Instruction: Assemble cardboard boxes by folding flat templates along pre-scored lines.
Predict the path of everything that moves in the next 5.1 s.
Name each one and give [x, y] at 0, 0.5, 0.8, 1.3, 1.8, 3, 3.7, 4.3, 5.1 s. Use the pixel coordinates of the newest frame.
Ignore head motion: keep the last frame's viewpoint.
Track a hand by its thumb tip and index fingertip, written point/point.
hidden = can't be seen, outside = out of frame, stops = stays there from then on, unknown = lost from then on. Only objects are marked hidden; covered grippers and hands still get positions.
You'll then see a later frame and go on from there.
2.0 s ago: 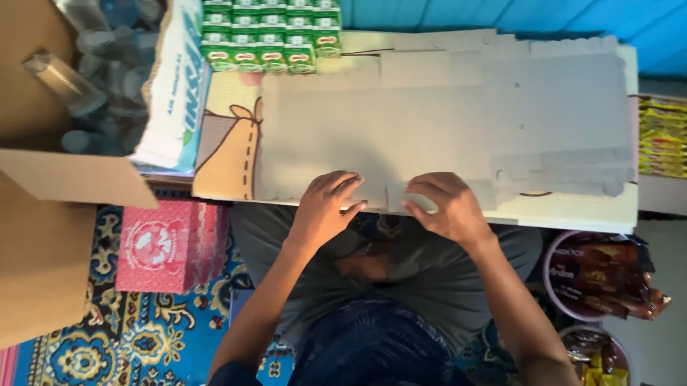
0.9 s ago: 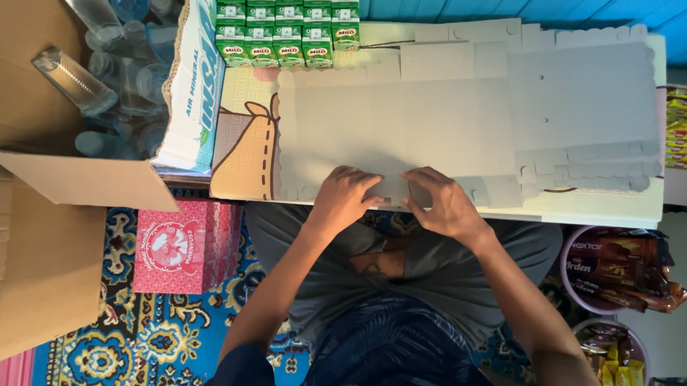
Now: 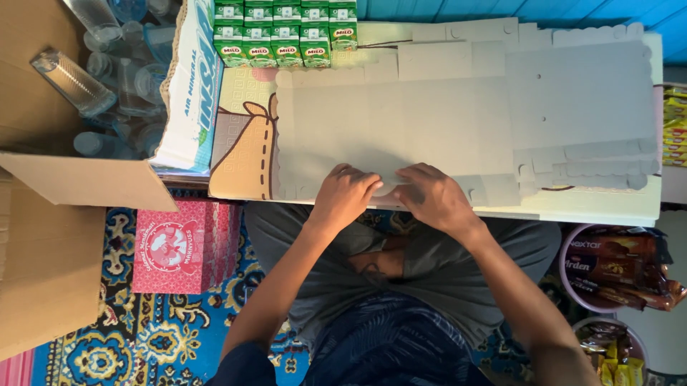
flat grey cardboard box template with pink printed underside: [395, 129] [395, 129] [396, 130] [395, 131] [394, 132] [392, 138] [392, 137] [426, 138] [436, 135]
left hand: [377, 186]/[377, 183] [387, 197]/[368, 150] [387, 196]/[370, 150] [386, 196]/[369, 150] [383, 197]/[369, 151] [375, 182]/[367, 179] [377, 183]/[365, 177] [414, 186]/[401, 181] [415, 181]/[410, 147]
right hand: [400, 194]/[397, 173] [393, 188]/[393, 180] [395, 175]/[399, 169] [382, 180]/[383, 173] [375, 183]/[378, 178] [401, 183]/[410, 178] [401, 183]/[409, 180] [435, 188]/[446, 183] [434, 180]/[435, 173]

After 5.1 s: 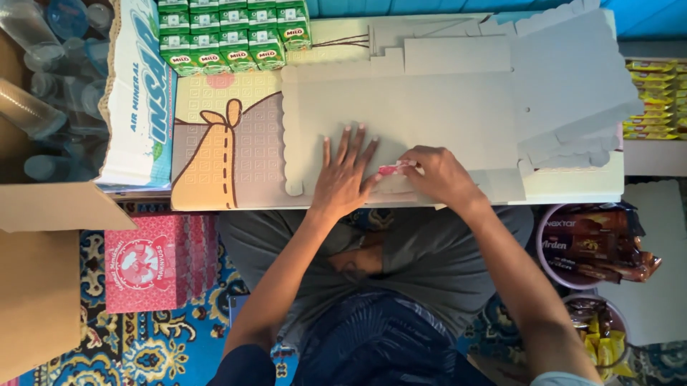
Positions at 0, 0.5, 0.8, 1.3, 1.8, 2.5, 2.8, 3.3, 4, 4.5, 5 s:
left hand: [383, 173]/[376, 139] [395, 183]/[381, 138] [394, 185]/[381, 137] [390, 185]/[381, 137] stops
right hand: [403, 171]/[403, 163] [403, 175]/[398, 169] [400, 170]/[398, 154] [388, 170]/[389, 167] [384, 173]/[386, 167] [404, 170]/[400, 159] [403, 170]/[398, 160] [395, 175]/[390, 170] [403, 169]/[399, 164] [403, 174]/[397, 165] [397, 173]/[392, 167]

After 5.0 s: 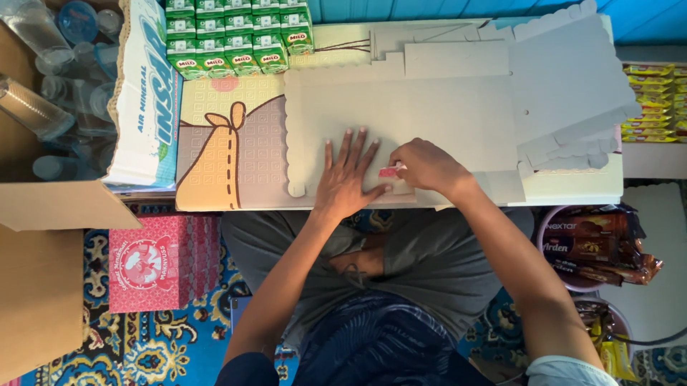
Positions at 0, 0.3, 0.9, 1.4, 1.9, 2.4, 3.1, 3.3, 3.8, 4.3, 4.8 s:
left hand: [389, 188]/[379, 141] [390, 187]/[379, 141] [390, 188]/[378, 142] [389, 188]/[379, 141] [391, 187]/[380, 141] [389, 188]/[378, 142] [391, 188]/[380, 143] [390, 184]/[379, 146] [386, 172]/[375, 172] stops
right hand: [398, 175]/[393, 169] [392, 181]/[389, 177] [385, 176]/[387, 173] [385, 178]/[386, 176] [410, 179]/[407, 176] [388, 178]/[387, 174] [405, 173]/[402, 164] [406, 175]/[404, 166] [407, 177]/[417, 172] stops

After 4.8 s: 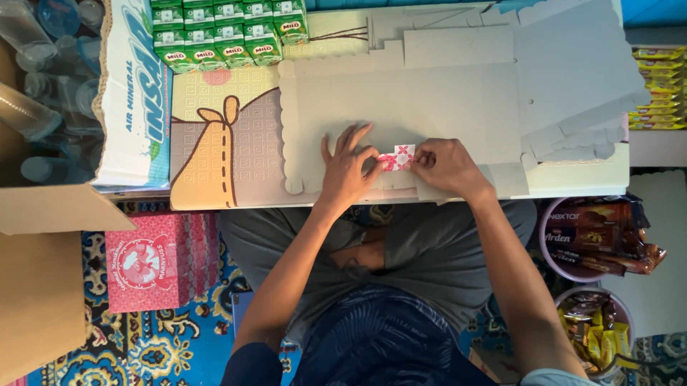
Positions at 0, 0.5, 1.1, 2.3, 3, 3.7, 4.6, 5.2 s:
flat grey cardboard box template with pink printed underside: [400, 116] [402, 118] [397, 116] [404, 122] [414, 130] [393, 148] [379, 154] [386, 182]
left hand: [384, 162]/[374, 162] [401, 184]/[402, 158] [400, 187]/[404, 179] [389, 210]/[392, 200] [330, 202]/[326, 185] [324, 235]/[310, 218] [365, 213]/[367, 207] [365, 226]/[370, 224]
right hand: [412, 165]/[417, 163] [419, 185]/[425, 163] [457, 185]/[456, 169] [444, 204]/[450, 167] [392, 198]/[392, 181] [558, 162]/[572, 151] [530, 176]/[543, 160] [516, 184]/[520, 172]

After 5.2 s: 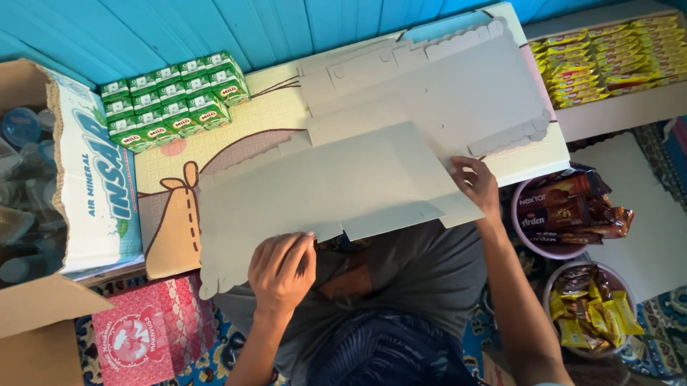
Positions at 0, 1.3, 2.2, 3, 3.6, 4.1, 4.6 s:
flat grey cardboard box template with pink printed underside: [331, 195] [402, 130] [400, 117] stops
left hand: [308, 237]/[313, 234] [397, 208]/[399, 201] [340, 206]/[333, 193] [340, 200]/[335, 187] [344, 196]/[340, 192] [340, 191]/[336, 195] [341, 188]/[335, 191]
right hand: [454, 170]/[456, 159] [525, 106]/[514, 82] [429, 170]/[419, 150] [397, 188]/[393, 175] [394, 180]/[394, 173] [401, 182]/[395, 172] [383, 183]/[380, 176]

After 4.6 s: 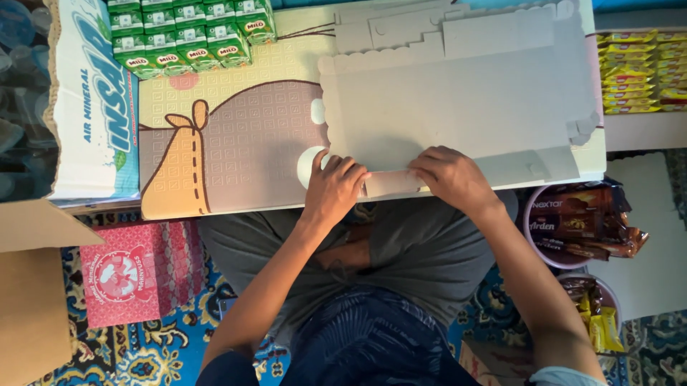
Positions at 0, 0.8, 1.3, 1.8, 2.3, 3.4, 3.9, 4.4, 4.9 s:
flat grey cardboard box template with pink printed underside: [445, 106] [449, 115] [452, 120] [453, 115] [453, 115] [451, 117] [452, 117] [453, 110] [455, 107]
left hand: [369, 172]/[360, 174] [367, 186]/[353, 151] [370, 186]/[340, 143] [370, 184]/[342, 142] [371, 188]/[342, 143] [363, 184]/[341, 144] [371, 188]/[343, 143] stops
right hand: [412, 174]/[410, 166] [393, 185]/[391, 178] [394, 188]/[395, 182] [390, 182]/[393, 178] [380, 190]/[382, 178] [370, 181]/[374, 181] [422, 178]/[418, 173] [423, 173]/[422, 169] [426, 164]/[429, 163]

